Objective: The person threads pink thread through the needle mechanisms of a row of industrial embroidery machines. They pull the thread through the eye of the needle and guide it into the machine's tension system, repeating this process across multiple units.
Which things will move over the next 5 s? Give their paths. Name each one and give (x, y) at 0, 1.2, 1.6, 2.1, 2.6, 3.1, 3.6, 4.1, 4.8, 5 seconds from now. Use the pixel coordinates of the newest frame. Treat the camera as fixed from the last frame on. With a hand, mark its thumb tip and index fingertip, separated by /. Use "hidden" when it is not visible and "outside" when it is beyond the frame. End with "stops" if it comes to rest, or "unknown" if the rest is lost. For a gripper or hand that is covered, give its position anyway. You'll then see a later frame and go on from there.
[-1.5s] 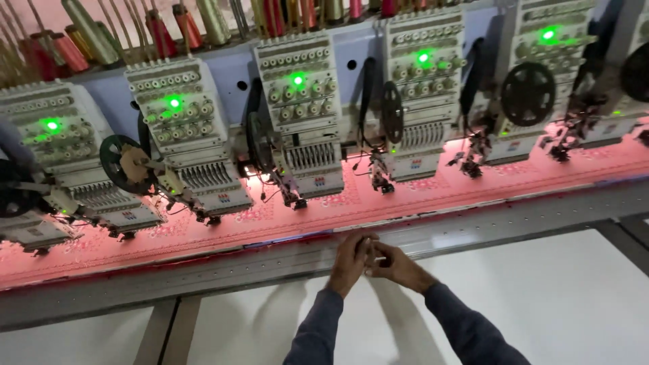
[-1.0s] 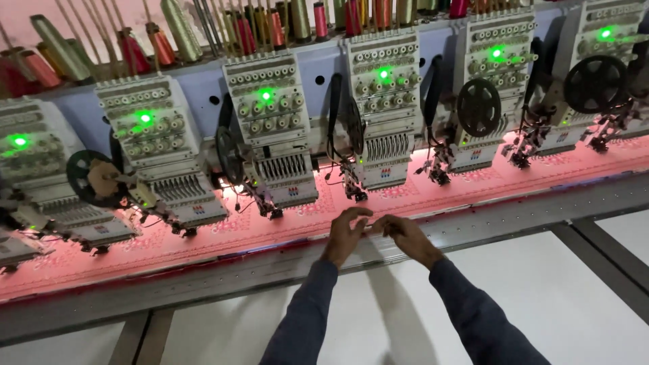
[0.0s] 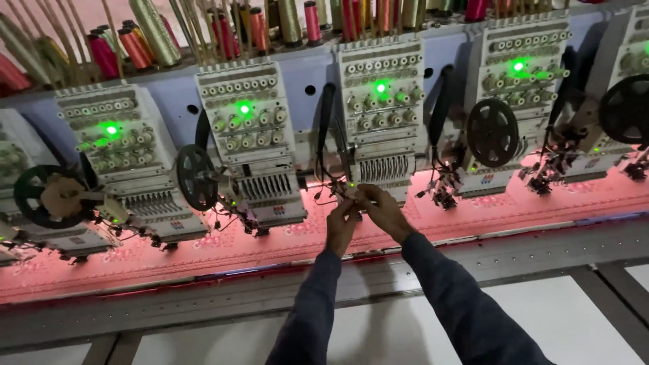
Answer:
thin pink thread: (354, 201) (342, 240) (334, 235) (347, 238) hidden hidden hidden hidden hidden hidden
left hand: (359, 210)/(363, 208) (347, 255)/(351, 252) (335, 253)/(338, 250) (344, 253)/(330, 233) (390, 248)/(389, 225) (427, 249)/(431, 229) (454, 244)/(459, 222) (467, 207)/(458, 182) (481, 186)/(485, 179) (487, 180)/(486, 163)
right hand: (356, 198)/(355, 190) (344, 235)/(340, 229) (339, 236)/(337, 230) (360, 234)/(360, 228) (396, 232)/(393, 230) (437, 234)/(435, 228) (468, 223)/(465, 217) (499, 203)/(490, 200) (494, 173)/(493, 160) (493, 175)/(491, 160)

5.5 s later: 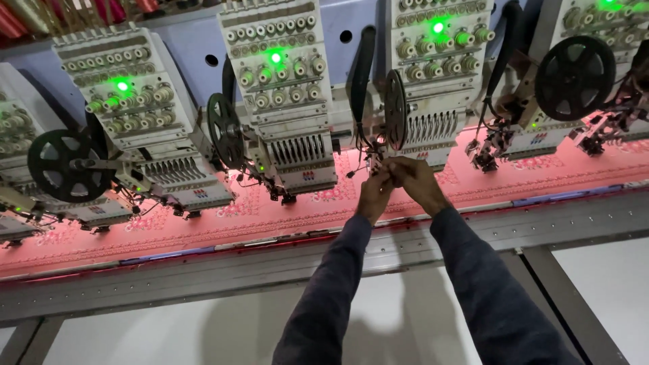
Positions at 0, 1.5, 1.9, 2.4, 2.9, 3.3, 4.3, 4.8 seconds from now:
thin pink thread: (386, 172) (378, 195) (379, 195) (387, 208) (366, 235) (332, 289) hidden hidden
left hand: (394, 184)/(395, 181) (376, 215)/(378, 202) (381, 213)/(383, 198) (376, 219)/(377, 200) (356, 246)/(357, 227) (322, 300)/(326, 279) outside unknown
right hand: (389, 167)/(381, 162) (384, 190)/(378, 186) (382, 193)/(377, 189) (384, 210)/(399, 198) (357, 239)/(371, 222) (323, 292)/(333, 273) outside unknown

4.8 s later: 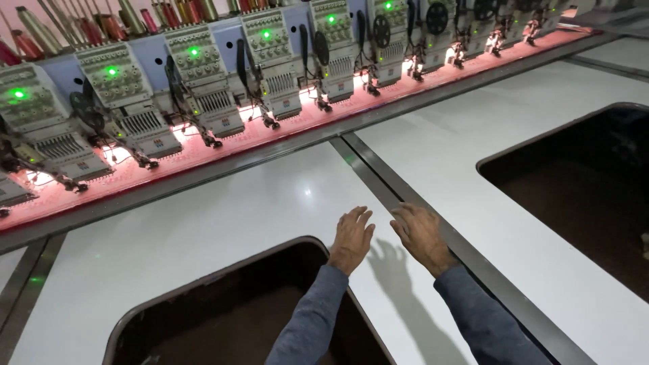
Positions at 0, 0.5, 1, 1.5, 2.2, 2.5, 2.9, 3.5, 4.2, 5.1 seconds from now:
left hand: (376, 224)/(373, 212) (380, 245)/(378, 232) (383, 236)/(382, 221) (382, 238)/(381, 223) (351, 247)/(347, 231) (338, 255)/(333, 238) (305, 246)/(299, 230) (269, 169)/(265, 159) (220, 137)/(218, 131) (203, 108)/(202, 110)
right hand: (392, 219)/(394, 211) (395, 239)/(397, 229) (411, 237)/(410, 229) (411, 238)/(409, 230) (379, 237)/(376, 229) (348, 243)/(346, 239) (321, 232)/(320, 231) (283, 151)/(281, 151) (239, 123)/(236, 123) (214, 114)/(208, 112)

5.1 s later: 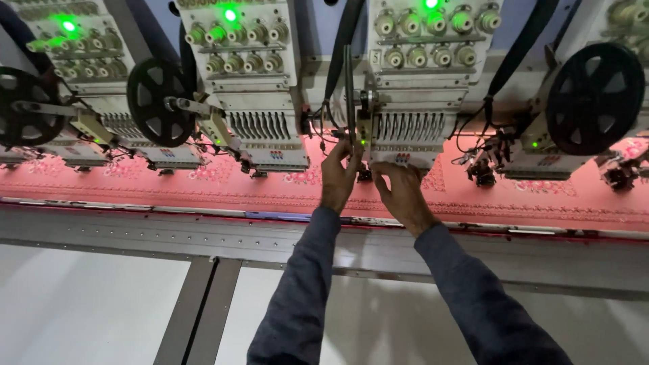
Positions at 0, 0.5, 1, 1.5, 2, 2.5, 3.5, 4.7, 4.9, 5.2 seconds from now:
left hand: (360, 156)/(356, 157) (350, 191)/(350, 189) (342, 201)/(342, 197) (345, 202)/(344, 200) (343, 188)/(349, 184) (357, 196)/(351, 186) (353, 197)/(353, 198) (362, 201)/(340, 179) (385, 203)/(370, 187) (463, 205)/(458, 189)
right hand: (376, 176)/(367, 168) (346, 175)/(339, 169) (351, 178)/(346, 178) (344, 183)/(341, 182) (335, 182)/(329, 162) (342, 180)/(334, 176) (342, 184)/(335, 178) (390, 197)/(385, 189) (440, 195)/(434, 188) (531, 182)/(539, 167)

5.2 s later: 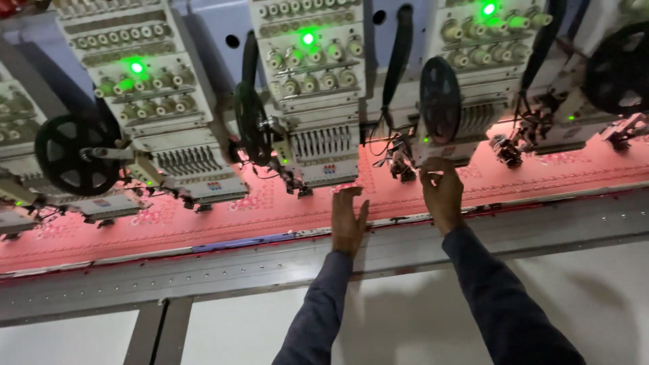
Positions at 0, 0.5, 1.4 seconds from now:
thin pink thread: hidden (408, 158) (399, 184)
left hand: (373, 200)/(367, 187) (419, 176)/(419, 168) (390, 198)/(395, 197)
right hand: (424, 171)/(427, 157) (412, 164)/(407, 158) (408, 180)/(404, 171)

